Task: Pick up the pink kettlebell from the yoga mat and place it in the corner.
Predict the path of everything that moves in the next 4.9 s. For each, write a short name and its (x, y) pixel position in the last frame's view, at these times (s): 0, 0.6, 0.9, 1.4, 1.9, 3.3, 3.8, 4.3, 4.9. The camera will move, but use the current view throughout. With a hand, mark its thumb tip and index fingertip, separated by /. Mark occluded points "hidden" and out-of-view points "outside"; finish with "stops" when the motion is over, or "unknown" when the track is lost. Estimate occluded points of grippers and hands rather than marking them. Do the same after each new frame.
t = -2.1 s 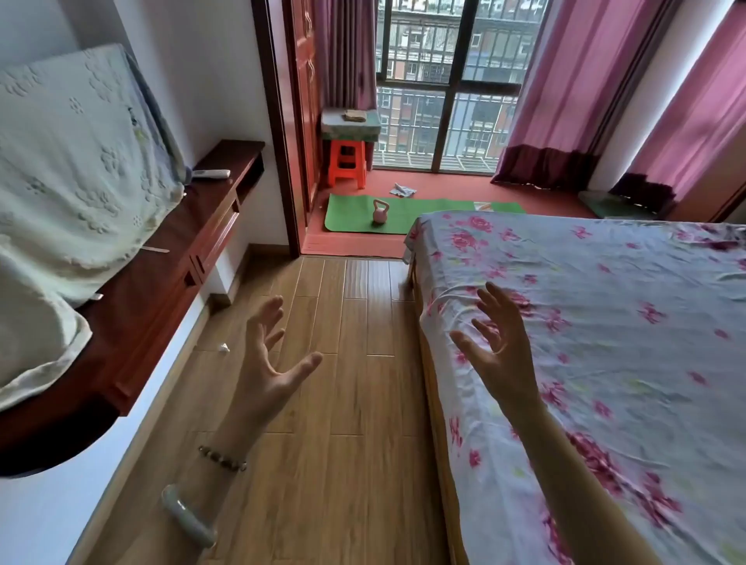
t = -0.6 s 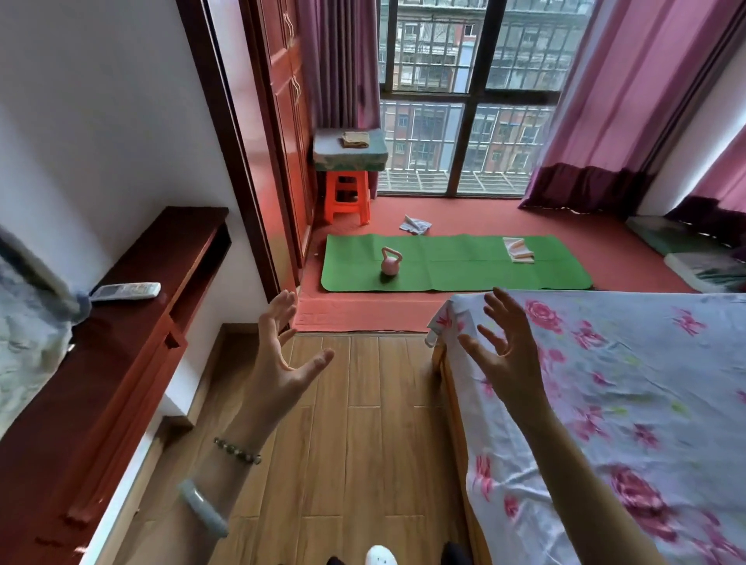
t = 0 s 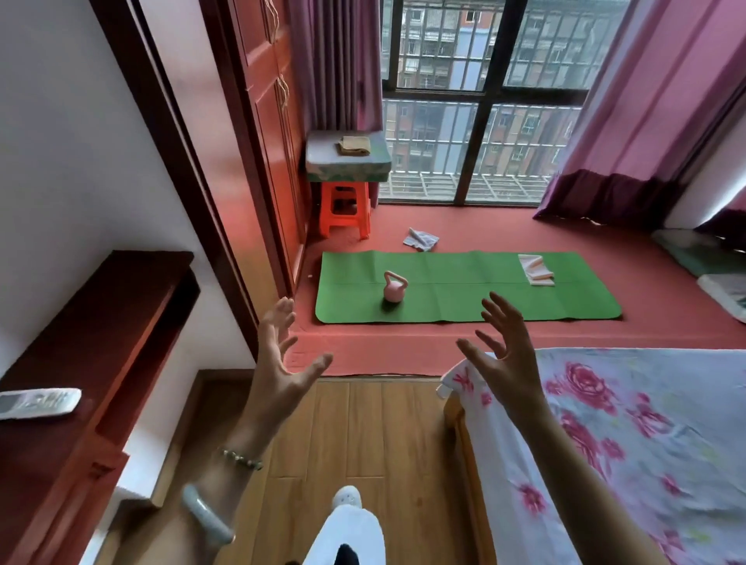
pink kettlebell: (395, 289) (395, 289) (395, 289) (395, 289) (395, 289) (395, 289) (395, 288) (394, 289) (404, 234)
left hand: (335, 355)/(293, 296) (344, 217)/(320, 186) (356, 180)/(337, 158) (370, 156)/(354, 136) (376, 145)/(365, 129) (385, 254)/(385, 246) (388, 278)/(391, 274) (385, 277)/(387, 277) (398, 217)/(397, 218)
right hand: (454, 344)/(485, 289) (420, 222)/(444, 191) (419, 189)/(438, 164) (418, 169)/(432, 151) (415, 151)/(428, 136) (406, 256)/(411, 252) (398, 283)/(399, 280) (401, 285)/(399, 284) (413, 225)/(411, 225)

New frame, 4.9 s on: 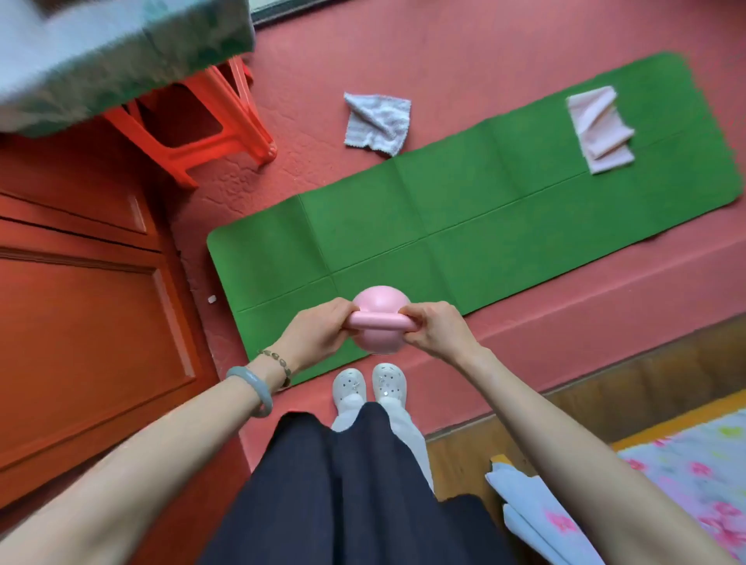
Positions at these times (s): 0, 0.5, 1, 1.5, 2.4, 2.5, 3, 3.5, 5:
pink kettlebell: (381, 319) (589, 385) hidden hidden hidden hidden hidden outside outside
left hand: (357, 328)/(354, 315) (669, 430)/(586, 322) unknown
right hand: (409, 335)/(400, 323) outside/(730, 405) unknown

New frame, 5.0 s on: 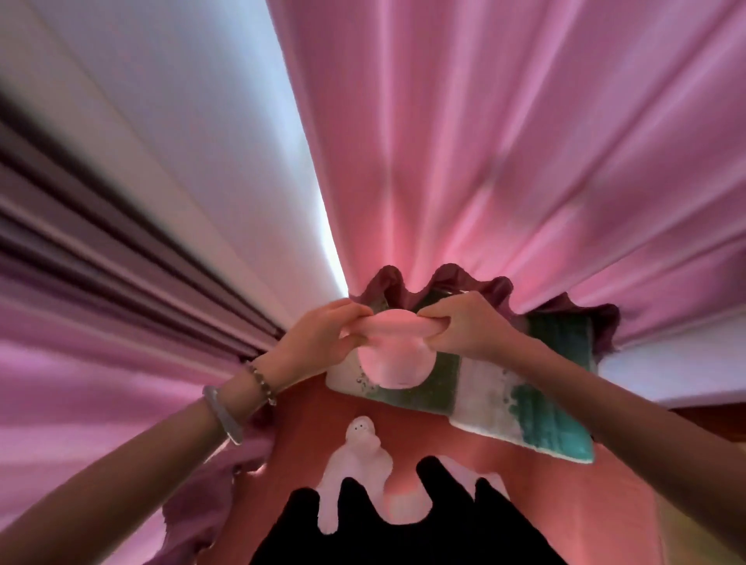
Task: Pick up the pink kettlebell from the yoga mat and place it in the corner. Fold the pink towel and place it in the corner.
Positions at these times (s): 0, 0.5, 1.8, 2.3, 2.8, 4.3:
pink kettlebell: (396, 347) (380, 319) (373, 330) stops
left hand: (368, 338)/(369, 317) (351, 301)/(360, 291) (359, 322)/(363, 303) (408, 250)/(408, 210) (537, 248)/(588, 155) unknown
right hand: (433, 339)/(410, 322) (391, 303)/(386, 294) (387, 320)/(385, 307) (452, 251)/(464, 215) (616, 287)/(738, 221) unknown

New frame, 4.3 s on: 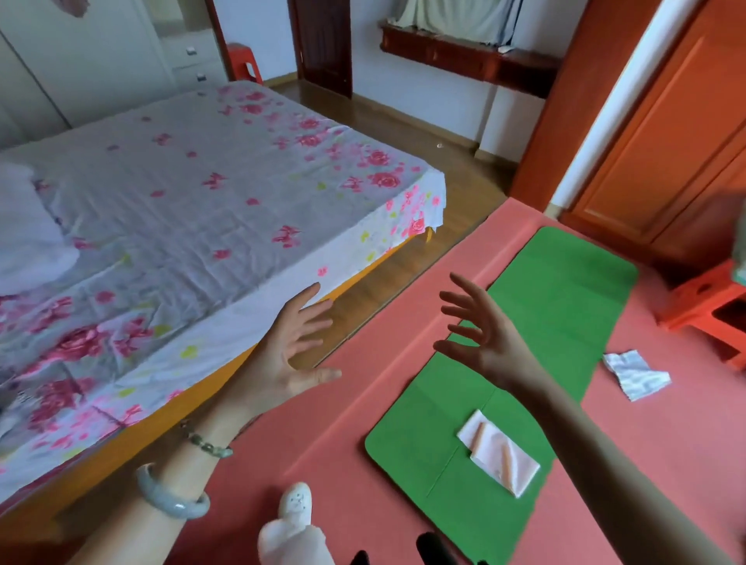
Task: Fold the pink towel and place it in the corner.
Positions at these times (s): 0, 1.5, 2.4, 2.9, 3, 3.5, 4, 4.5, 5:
left hand: (344, 372)/(320, 287) (478, 165)/(508, 138) (549, 223)/(602, 226) (516, 331)/(551, 338) (512, 350)/(544, 359) (489, 415)/(503, 427) (485, 427)/(486, 429) (468, 410)/(475, 413) (479, 412)/(480, 413)
right hand: (433, 348)/(449, 276) (528, 180)/(575, 157) (552, 259)/(606, 272) (517, 364)/(552, 384) (512, 382)/(542, 400) (481, 441)/(499, 450) (474, 455)/(476, 454) (452, 427)/(460, 434) (465, 436)/(463, 436)

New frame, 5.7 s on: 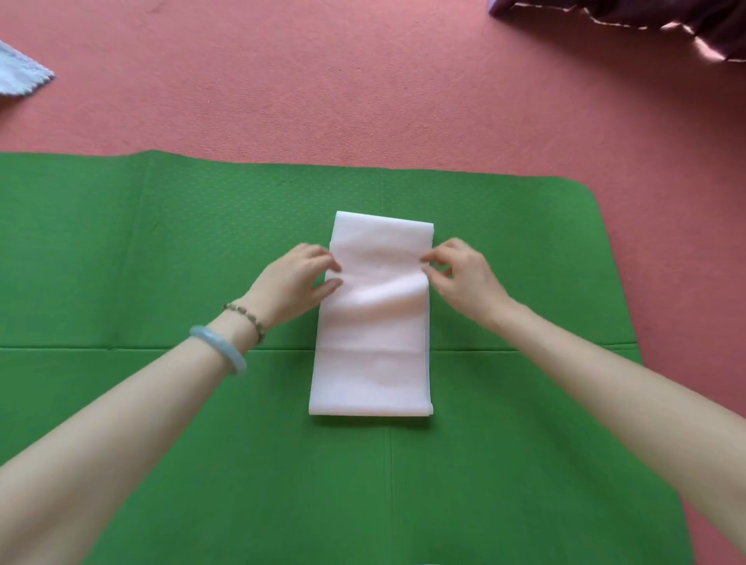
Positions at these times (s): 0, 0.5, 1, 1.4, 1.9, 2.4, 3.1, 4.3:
pink towel: (375, 315) (370, 303) (366, 292) (362, 355) (367, 349) (359, 348) (359, 407) hidden
left hand: (341, 283)/(335, 272) (351, 250)/(353, 206) (347, 205)/(342, 199) (329, 334)/(331, 336) (302, 320)/(322, 312) (337, 295)/(332, 289) (342, 368)/(339, 335) (327, 311)/(327, 280)
right hand: (426, 267)/(421, 262) (421, 236)/(424, 214) (430, 209)/(422, 205) (433, 336)/(417, 330) (445, 306)/(421, 291) (422, 296)/(416, 294) (414, 350)/(410, 337) (414, 331)/(409, 299)

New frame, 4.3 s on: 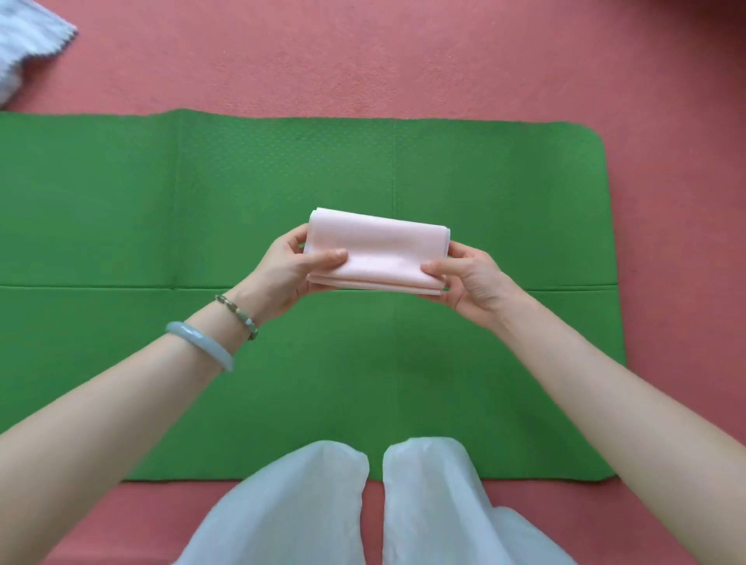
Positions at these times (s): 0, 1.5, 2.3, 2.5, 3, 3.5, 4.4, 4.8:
pink towel: (378, 250) hidden hidden hidden hidden hidden outside outside

